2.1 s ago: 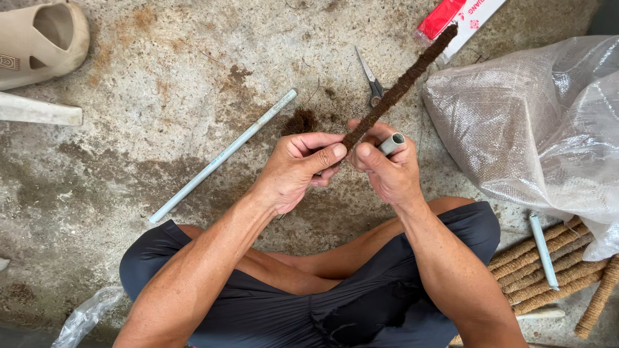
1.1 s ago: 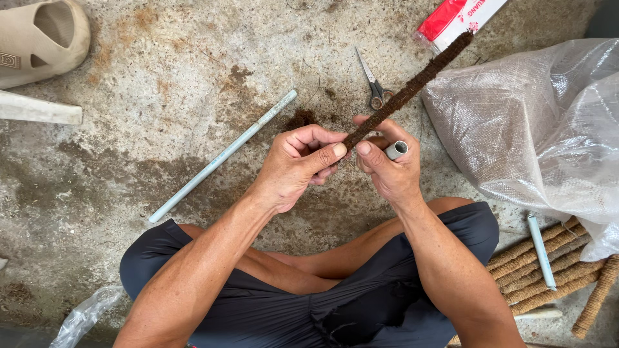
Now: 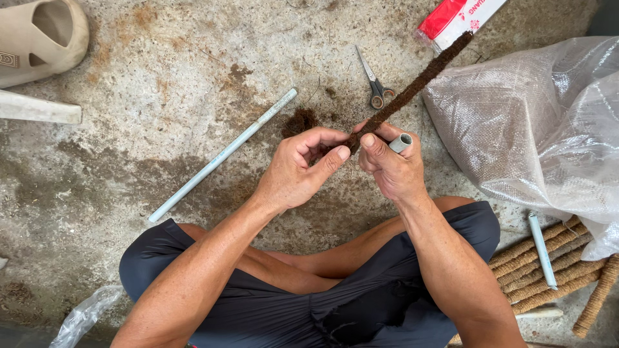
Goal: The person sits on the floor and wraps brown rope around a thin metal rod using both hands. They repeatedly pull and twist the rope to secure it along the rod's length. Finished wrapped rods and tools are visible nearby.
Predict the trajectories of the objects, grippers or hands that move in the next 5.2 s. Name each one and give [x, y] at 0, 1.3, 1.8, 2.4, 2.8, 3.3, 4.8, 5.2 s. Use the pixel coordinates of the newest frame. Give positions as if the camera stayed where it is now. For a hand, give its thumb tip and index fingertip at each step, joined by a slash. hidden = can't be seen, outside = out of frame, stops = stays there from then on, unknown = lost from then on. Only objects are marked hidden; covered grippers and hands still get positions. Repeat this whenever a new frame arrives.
brown fiber-wrapped rod: [377, 120] [369, 124] [363, 127] [362, 125] [362, 124] [365, 123] [337, 164] [337, 196]
short grey pipe spool: [399, 145] [392, 146] [384, 149] [389, 144] [387, 142] [391, 144] [370, 173] [390, 154]
left hand: [345, 153]/[348, 143] [343, 144]/[353, 156] [347, 161]/[338, 148] [351, 159]/[341, 127] [346, 151]/[344, 132] [347, 149]/[347, 130] [309, 162]/[324, 166] [321, 197]/[331, 195]
right hand: [369, 139]/[358, 132] [362, 143]/[351, 137] [355, 145]/[345, 141] [358, 138]/[357, 145] [359, 138]/[352, 144] [362, 138]/[350, 131] [345, 156]/[368, 164] [352, 160]/[382, 162]

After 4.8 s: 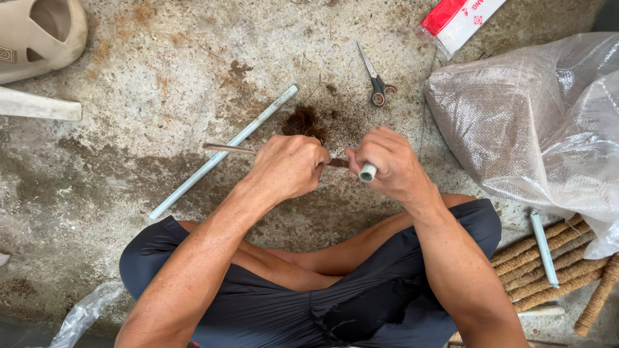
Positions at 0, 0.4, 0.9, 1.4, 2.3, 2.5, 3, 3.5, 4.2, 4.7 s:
brown fiber-wrapped rod: [336, 162] [336, 194] [347, 130] [324, 113] [334, 190] [342, 162] [329, 112] [330, 116] [332, 150] [335, 192]
short grey pipe spool: [368, 171] [389, 153] [374, 135] [337, 180] [366, 156] [371, 139] [356, 152] [341, 166] [350, 175] [367, 157]
left hand: [307, 161]/[323, 164] [320, 195]/[330, 193] [324, 145]/[328, 139] [312, 126]/[310, 122] [320, 193]/[322, 191] [328, 172]/[326, 169] [318, 126]/[317, 120] [318, 131]/[323, 119] [311, 158]/[323, 157] [316, 191]/[328, 189]
right hand: [343, 154]/[367, 163] [351, 159]/[381, 161] [349, 143]/[352, 149] [320, 175]/[336, 177] [338, 172]/[365, 168] [344, 154]/[362, 158] [331, 149]/[348, 162] [319, 165]/[342, 167] [333, 164]/[347, 167] [341, 176]/[365, 172]

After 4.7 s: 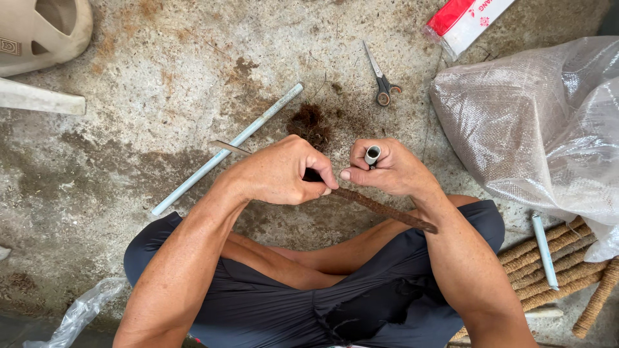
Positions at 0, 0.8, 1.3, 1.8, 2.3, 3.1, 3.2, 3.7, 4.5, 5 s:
brown fiber-wrapped rod: [339, 191] [328, 110] [326, 129] [334, 183] [350, 162] [335, 113] [332, 112] [330, 130] [330, 189] [349, 139]
short grey pipe spool: [371, 157] [346, 172] [345, 190] [372, 155] [381, 136] [357, 153] [354, 158] [340, 185] [360, 164] [370, 142]
left hand: [320, 191]/[332, 189] [317, 124]/[318, 118] [308, 141]/[315, 137] [310, 187]/[322, 185] [332, 169]/[336, 167] [321, 129]/[319, 122] [320, 126]/[318, 119] [320, 140]/[325, 134] [313, 189]/[326, 178] [330, 151]/[325, 132]
right hand: [344, 176]/[369, 172] [321, 170]/[342, 175] [332, 176]/[346, 176] [344, 155]/[368, 157] [350, 142]/[370, 152] [335, 151]/[350, 162] [332, 155]/[350, 163] [335, 179]/[341, 175] [337, 176]/[358, 172] [346, 149]/[351, 154]

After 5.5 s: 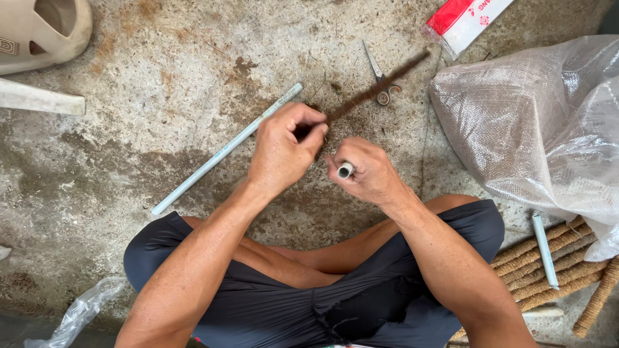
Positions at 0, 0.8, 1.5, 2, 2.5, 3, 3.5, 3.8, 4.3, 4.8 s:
brown fiber-wrapped rod: [333, 117] [332, 158] [350, 167] [350, 117] [351, 109] [363, 123] [372, 117] stops
short grey pipe spool: [345, 171] [354, 177] [374, 142] [369, 137] [364, 155] [386, 143] [390, 142] stops
left hand: [325, 129]/[325, 125] [317, 166]/[322, 166] [334, 174]/[333, 170] [330, 139]/[326, 128] [336, 132]/[328, 128] [342, 146]/[336, 140] [336, 134]/[345, 142] [340, 138]/[354, 145] [332, 128]/[351, 149] [339, 140]/[353, 154]
right hand: [324, 161]/[342, 171] [331, 164]/[348, 170] [347, 154]/[363, 157] [345, 139]/[354, 150] [336, 150]/[352, 153] [354, 137]/[354, 139] [356, 143]/[349, 136] [359, 144]/[352, 135] stops

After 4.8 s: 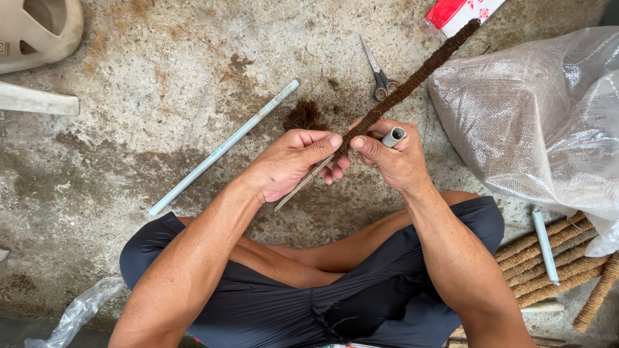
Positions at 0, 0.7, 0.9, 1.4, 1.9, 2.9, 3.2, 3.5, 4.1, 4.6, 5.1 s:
brown fiber-wrapped rod: [375, 114] [377, 116] [378, 114] [379, 118] [381, 116] [329, 101] [334, 114] [348, 165] [359, 257] [350, 187] [355, 216]
short grey pipe spool: [393, 137] [396, 137] [399, 138] [396, 143] [392, 144] [338, 186] [344, 202] [356, 234] [401, 197] [359, 281] [354, 336]
left hand: [337, 138]/[351, 153] [345, 141]/[350, 148] [343, 143]/[353, 150] [344, 147]/[357, 151] [347, 148]/[360, 144] [318, 117]/[314, 100] [326, 126]/[324, 111] [323, 180]/[334, 161] [335, 284]/[343, 258] [332, 204]/[324, 196] [322, 217]/[341, 210]
right hand: [358, 140]/[352, 132] [361, 139]/[355, 129] [366, 145]/[357, 130] [354, 153]/[359, 136] [350, 148]/[355, 126] [336, 181]/[342, 177] [340, 193]/[350, 190] [355, 199]/[370, 215] [366, 219]/[385, 224] [341, 277]/[354, 285] [360, 312]/[371, 331]

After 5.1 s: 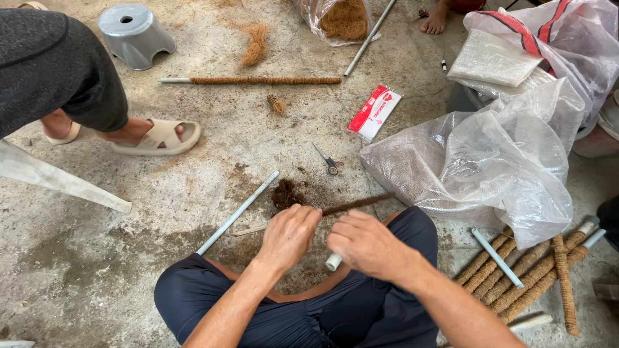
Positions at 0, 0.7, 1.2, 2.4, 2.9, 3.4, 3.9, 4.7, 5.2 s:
brown fiber-wrapped rod: [324, 213] [327, 211] [312, 189] [320, 198] [327, 249] [322, 182] [314, 162] [326, 205] [313, 168]
short grey pipe spool: [335, 260] [349, 195] [324, 248] [329, 237] [337, 231] [341, 195] [334, 208] [347, 166] [342, 192]
left hand: [305, 217]/[315, 211] [311, 227]/[313, 225] [303, 199]/[303, 201] [311, 211]/[312, 211] [306, 254]/[312, 256] [311, 195]/[311, 194] [308, 171]/[307, 170] [316, 209]/[318, 206] [306, 177]/[305, 171]
right hand: [335, 246]/[341, 246] [334, 210]/[343, 213] [314, 242]/[324, 240] [316, 235]/[327, 235] [327, 243]/[338, 235] [321, 202]/[333, 206] [319, 206]/[331, 211] [331, 180]/[349, 174] [327, 193]/[336, 204]

